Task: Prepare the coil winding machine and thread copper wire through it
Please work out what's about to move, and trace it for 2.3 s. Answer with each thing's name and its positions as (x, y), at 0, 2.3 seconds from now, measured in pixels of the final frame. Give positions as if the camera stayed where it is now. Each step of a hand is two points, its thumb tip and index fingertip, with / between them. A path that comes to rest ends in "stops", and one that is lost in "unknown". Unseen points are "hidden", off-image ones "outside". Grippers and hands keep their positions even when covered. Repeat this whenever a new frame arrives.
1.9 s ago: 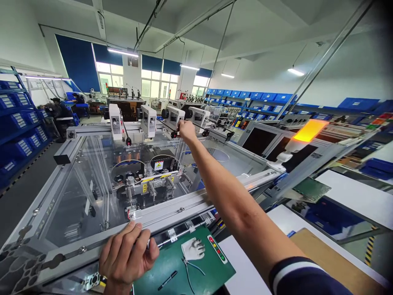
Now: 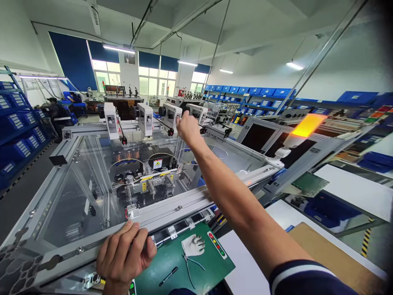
thin copper wire: (178, 120) (145, 133)
right hand: (177, 116)/(180, 117) (154, 117)/(150, 123)

